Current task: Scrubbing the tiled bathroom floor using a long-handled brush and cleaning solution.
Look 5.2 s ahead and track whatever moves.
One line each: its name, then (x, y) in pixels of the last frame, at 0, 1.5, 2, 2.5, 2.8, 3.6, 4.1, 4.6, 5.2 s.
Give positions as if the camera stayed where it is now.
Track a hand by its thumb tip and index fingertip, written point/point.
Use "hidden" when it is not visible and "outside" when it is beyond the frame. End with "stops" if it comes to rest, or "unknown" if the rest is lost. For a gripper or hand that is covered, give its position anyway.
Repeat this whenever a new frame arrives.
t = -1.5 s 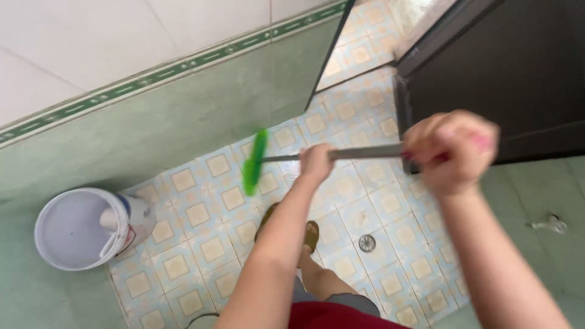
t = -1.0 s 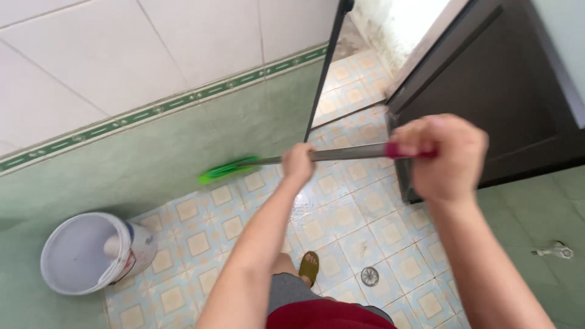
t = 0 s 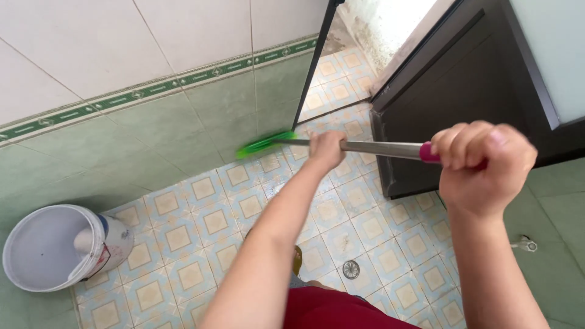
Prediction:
long-handled green scrub brush: (268, 143) (143, 247) outside outside (26, 294) outside (44, 281) outside outside
white plastic bucket with dipper: (62, 249) (62, 249) (62, 249) outside outside stops
left hand: (339, 148)/(345, 146) (231, 200)/(229, 201) (68, 240)/(79, 253) (102, 274)/(112, 282) (146, 211)/(147, 218) (80, 257)/(83, 262) (170, 197)/(172, 202) (106, 203)/(109, 210) (64, 213)/(69, 216)
right hand: (494, 135)/(472, 170) (209, 219)/(229, 227) outside outside (79, 240)/(60, 259) (39, 287)/(20, 303) (150, 191)/(133, 202) (42, 210)/(28, 218) outside

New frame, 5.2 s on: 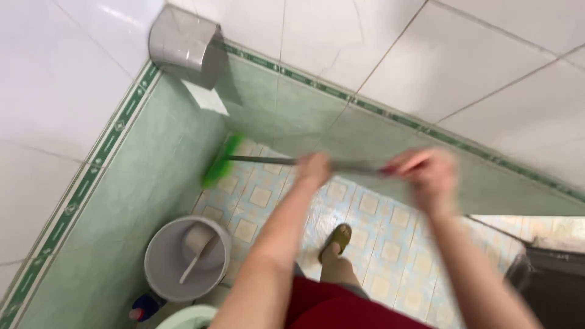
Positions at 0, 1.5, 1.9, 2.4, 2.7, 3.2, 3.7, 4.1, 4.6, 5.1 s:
long-handled green scrub brush: (223, 160) (206, 185) (209, 186) (247, 180) (207, 177) (208, 161) (232, 150) (307, 186) outside (384, 259)
left hand: (335, 169)/(331, 172) (198, 133)/(186, 122) (201, 135)/(201, 139) (230, 133)/(233, 142) (215, 127)/(209, 126) (293, 141)/(292, 142) (313, 151)/(313, 153) (358, 201)/(358, 200) outside (404, 269)/(404, 269)
right hand: (426, 172)/(418, 168) (113, 182)/(116, 189) (85, 178)/(92, 184) (110, 159)/(118, 167) (119, 142)/(111, 155) (318, 104)/(300, 113) (382, 138)/(366, 135) (455, 217)/(443, 220) outside outside

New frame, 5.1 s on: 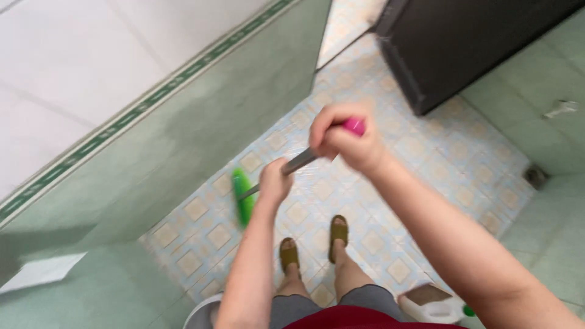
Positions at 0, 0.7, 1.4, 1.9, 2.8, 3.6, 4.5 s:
long-handled green scrub brush: (242, 196) (308, 117) (393, 8) outside outside outside outside
left hand: (290, 168)/(290, 167) (357, 133)/(351, 138) (405, 61)/(400, 66) outside/(436, 5) outside/(435, 2) outside outside
right hand: (328, 141)/(318, 145) (422, 128)/(412, 133) (462, 28)/(454, 29) outside outside outside outside

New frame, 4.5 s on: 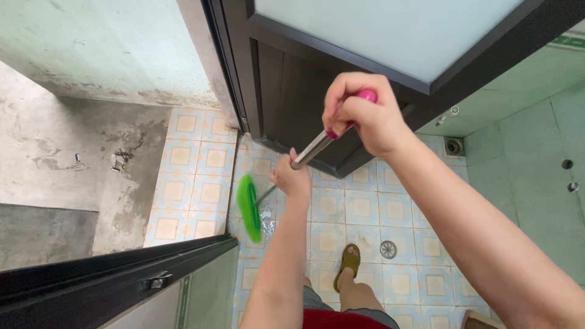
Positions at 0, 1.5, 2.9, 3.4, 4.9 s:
long-handled green scrub brush: (250, 208) (322, 239) outside outside outside
left hand: (293, 149)/(295, 163) (360, 239)/(354, 235) outside outside outside
right hand: (340, 116)/(333, 117) (466, 298)/(451, 300) outside outside outside

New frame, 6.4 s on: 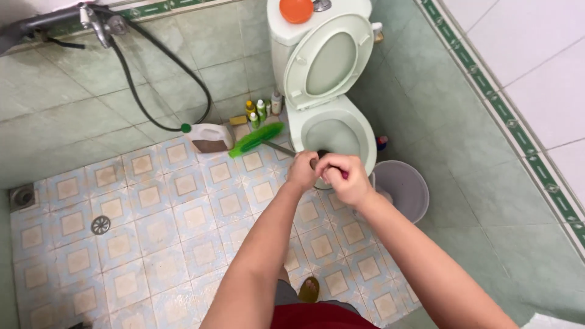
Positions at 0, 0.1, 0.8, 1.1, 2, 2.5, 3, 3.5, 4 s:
long-handled green scrub brush: (257, 139) (260, 150) (273, 176) (275, 217) (96, 236) (12, 208) outside outside outside
left hand: (322, 168)/(317, 166) (333, 172)/(329, 169) (349, 198)/(340, 197) (371, 212)/(364, 214) (215, 231)/(206, 238) (150, 204)/(142, 206) (121, 191)/(118, 194) (85, 149)/(83, 150) (66, 133)/(66, 134)
right hand: (331, 171)/(322, 175) (348, 172)/(337, 176) (371, 210)/(359, 211) (412, 233)/(402, 229) (214, 255)/(204, 263) (101, 231)/(93, 237) (72, 216)/(63, 222) (20, 149)/(12, 154) outside

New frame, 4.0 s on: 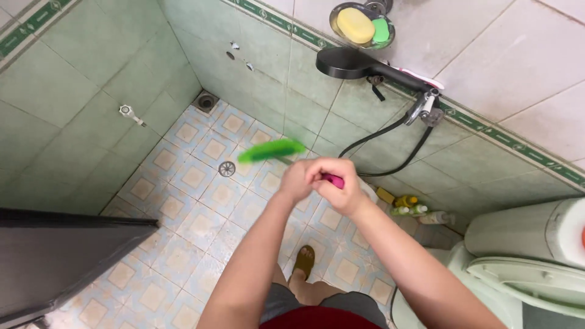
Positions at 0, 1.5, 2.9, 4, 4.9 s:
long-handled green scrub brush: (271, 152) (193, 96) (132, 81) (39, 186) outside
dark door with frosted glass panel: (55, 260) (55, 260) (55, 260) outside outside
left hand: (320, 176)/(316, 174) (263, 121)/(258, 123) (216, 111)/(211, 108) outside (53, 294)/(28, 293)
right hand: (318, 184)/(312, 182) (242, 113)/(235, 112) (195, 111)/(185, 112) (67, 135)/(56, 138) outside

